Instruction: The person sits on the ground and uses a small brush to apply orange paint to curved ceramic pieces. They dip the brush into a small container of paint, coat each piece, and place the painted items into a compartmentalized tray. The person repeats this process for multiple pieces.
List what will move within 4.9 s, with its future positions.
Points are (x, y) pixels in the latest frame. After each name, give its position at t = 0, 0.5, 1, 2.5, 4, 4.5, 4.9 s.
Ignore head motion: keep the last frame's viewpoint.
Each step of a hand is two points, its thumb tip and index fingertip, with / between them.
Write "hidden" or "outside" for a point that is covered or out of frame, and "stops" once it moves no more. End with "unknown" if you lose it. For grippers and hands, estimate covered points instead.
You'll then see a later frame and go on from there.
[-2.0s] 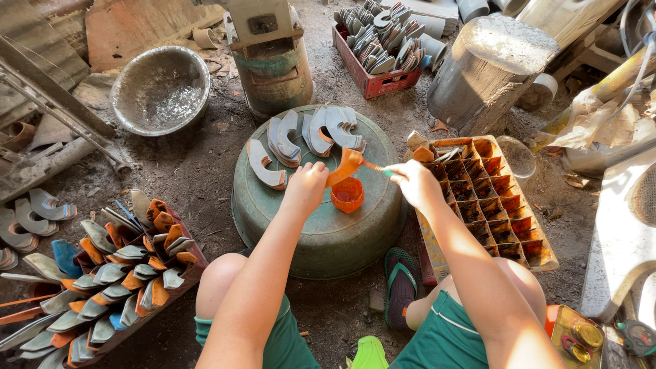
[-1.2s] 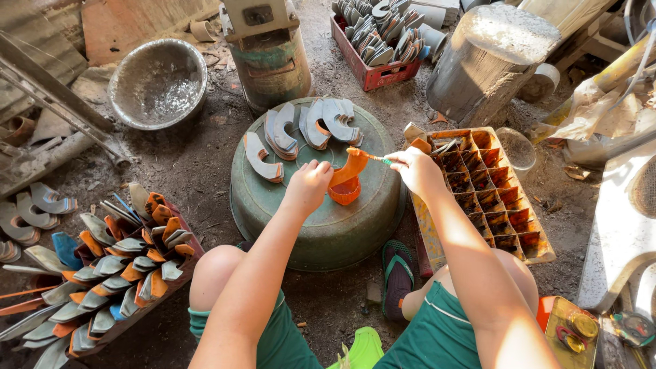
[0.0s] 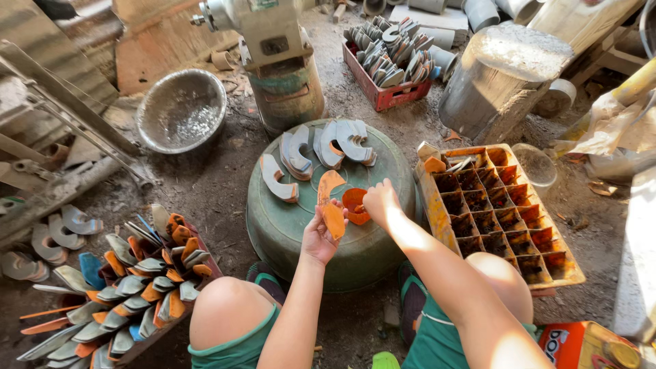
orange curved piece: (329, 200) (331, 203) (346, 199) (349, 202) (345, 201) (334, 198) (342, 202)
green-handled small brush: (362, 208) (382, 188) (379, 183) stops
left hand: (316, 205)/(333, 200) (317, 207)/(334, 203) (333, 204)/(349, 200) (337, 207)/(352, 203) (333, 206)/(348, 200) (323, 205)/(339, 199) (330, 207)/(348, 203)
right hand: (374, 202)/(376, 203) (403, 192)/(400, 197) (387, 199)/(383, 189) stops

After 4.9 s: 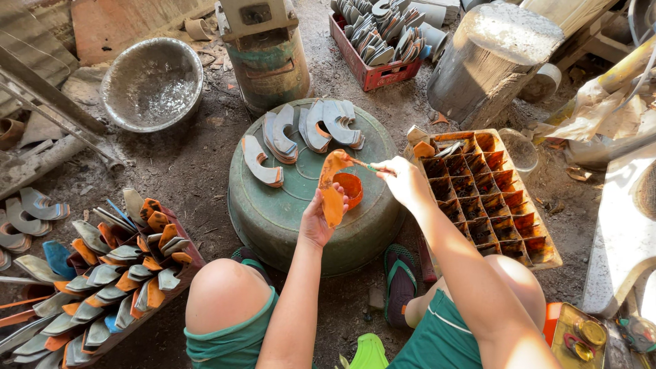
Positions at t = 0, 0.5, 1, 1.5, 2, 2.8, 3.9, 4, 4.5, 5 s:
orange curved piece: (329, 184) (321, 183) (356, 139) (367, 129) (355, 127) (363, 130) (404, 132) stops
green-handled small brush: (365, 165) (364, 170) (353, 186) (360, 175) hidden hidden hidden hidden hidden (353, 137)
left hand: (316, 190)/(334, 185) (311, 182)/(324, 181) (361, 146)/(359, 147) (367, 127)/(368, 129) (354, 127)/(357, 128) (358, 132)/(365, 132) (404, 132)/(405, 133) stops
right hand: (376, 179)/(372, 170) (380, 176)/(380, 172) (354, 184)/(358, 187) (353, 169)/(352, 160) (351, 157)/(354, 151) (330, 177)/(335, 171) (446, 148)/(462, 144) (444, 146)/(460, 144) (449, 149)/(447, 139) (455, 129)/(456, 124)

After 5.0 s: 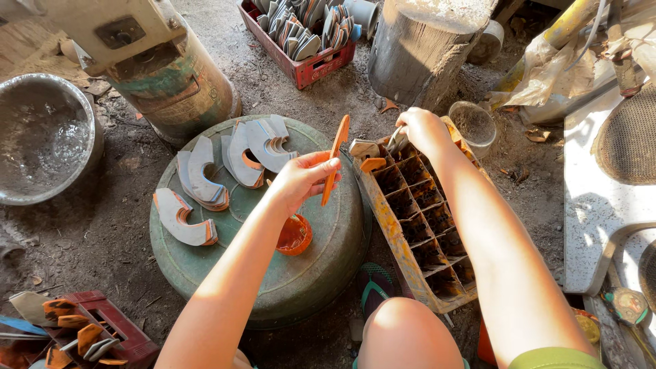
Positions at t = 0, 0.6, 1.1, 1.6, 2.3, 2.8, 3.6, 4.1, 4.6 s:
orange curved piece: (335, 158) (333, 157) (338, 160) (340, 161) (342, 160) (341, 161) (342, 164) (342, 163) (388, 156)
bunch of gray curved pieces: (398, 139) (401, 137) (399, 142) (396, 138) (396, 135) (404, 133) (391, 133) stops
left hand: (335, 160)/(339, 156) (333, 159)/(337, 155) (338, 161)/(341, 157) (341, 164)/(344, 159) (341, 164)/(344, 159) (342, 164)/(344, 159) (341, 165)/(344, 160) (342, 166)/(344, 160) (389, 145)/(388, 159)
right hand: (400, 130)/(400, 124) (417, 122)/(412, 127) (403, 127)/(400, 118) (393, 143)/(400, 115) (388, 135)/(399, 131) (400, 130)/(415, 125) (381, 138)/(395, 125) (375, 132)/(390, 112) (412, 159)/(412, 129)

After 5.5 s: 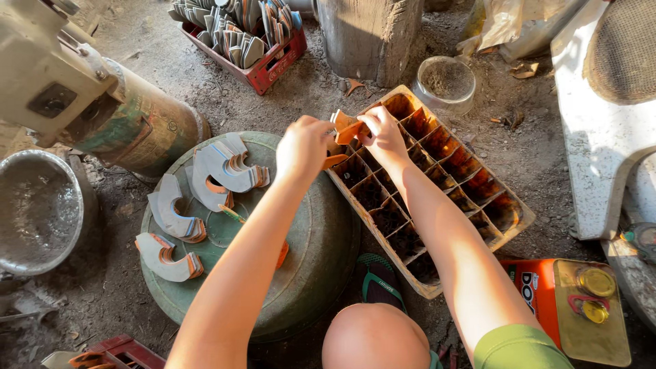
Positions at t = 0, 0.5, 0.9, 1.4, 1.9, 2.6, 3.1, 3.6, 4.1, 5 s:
left hand: (330, 137)/(334, 126) (349, 145)/(350, 146) (350, 146)/(356, 136) (264, 177)/(271, 156) (193, 282)/(189, 256) (197, 288)/(188, 262) (191, 288)/(181, 262) (171, 258)/(164, 240) (150, 267)/(139, 250) (157, 263)/(146, 247)
right hand: (358, 137)/(358, 119) (364, 149)/(363, 118) (369, 145)/(365, 128) (368, 126)/(373, 117) (359, 123)/(375, 112) (345, 151)/(358, 126) (350, 131)/(358, 122) (331, 114)/(338, 109) (353, 133)/(347, 123) (359, 133)/(361, 120)

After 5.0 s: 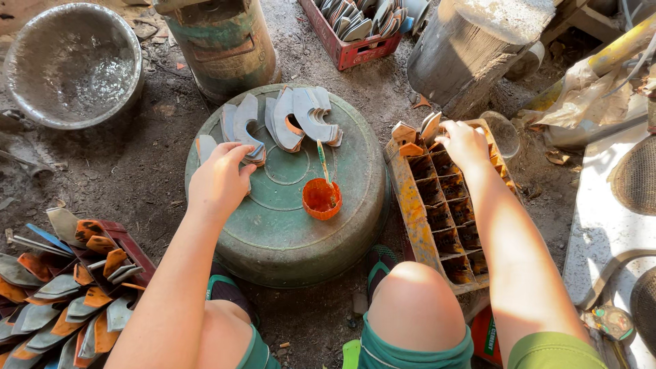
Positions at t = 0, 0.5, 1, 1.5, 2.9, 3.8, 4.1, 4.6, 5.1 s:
gray curved piece: (206, 149) (206, 149) (206, 149) (215, 169) (276, 218) (236, 193) (243, 162) (333, 118) (370, 145)
pale orange curved piece: hidden hidden hidden hidden hidden (273, 266) (289, 297) stops
left hand: (253, 167)/(251, 148) (237, 171)/(235, 155) (202, 185)/(195, 175) (198, 191)/(190, 183) (266, 207)/(279, 215) (228, 194)/(230, 188) (235, 163)/(228, 156) (311, 158)/(311, 127) (347, 199)/(350, 154)
right hand: (437, 138)/(443, 128) (390, 133)/(393, 127) (234, 203)/(234, 172) (243, 198)/(243, 174) (275, 231)/(273, 229) (265, 242)/(273, 215) (279, 220)/(277, 179) (341, 121)/(342, 97) (396, 87)/(375, 85)

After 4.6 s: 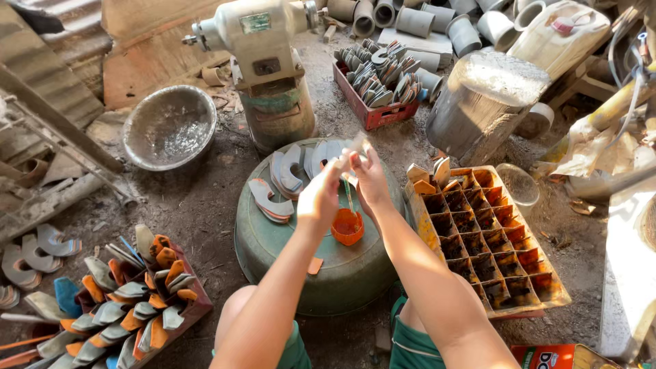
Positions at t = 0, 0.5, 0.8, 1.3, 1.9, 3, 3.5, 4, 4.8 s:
green-handled small brush: (348, 196) (350, 197) (351, 198) (353, 199) (345, 202) (348, 209) (351, 205) (351, 223) (367, 221)
gray curved piece: (352, 157) (379, 175) (381, 178) (336, 156) (320, 205) (335, 201) (332, 198) (344, 169) (337, 161)
left hand: (333, 184)/(334, 161) (359, 214)/(362, 180) (355, 217)/(361, 179) (329, 202)/(324, 172) (342, 222)/(327, 214) (352, 227)/(336, 212) (349, 224)/(333, 209) (320, 205)/(324, 187) (319, 201)/(321, 174)
right hand: (356, 158)/(359, 143) (395, 134)/(380, 133) (395, 129)/(390, 148) (349, 182)/(356, 164) (339, 201)/(345, 192) (351, 206)/(349, 200) (354, 199)/(354, 191) (363, 227)/(360, 220) (379, 232)/(371, 219)

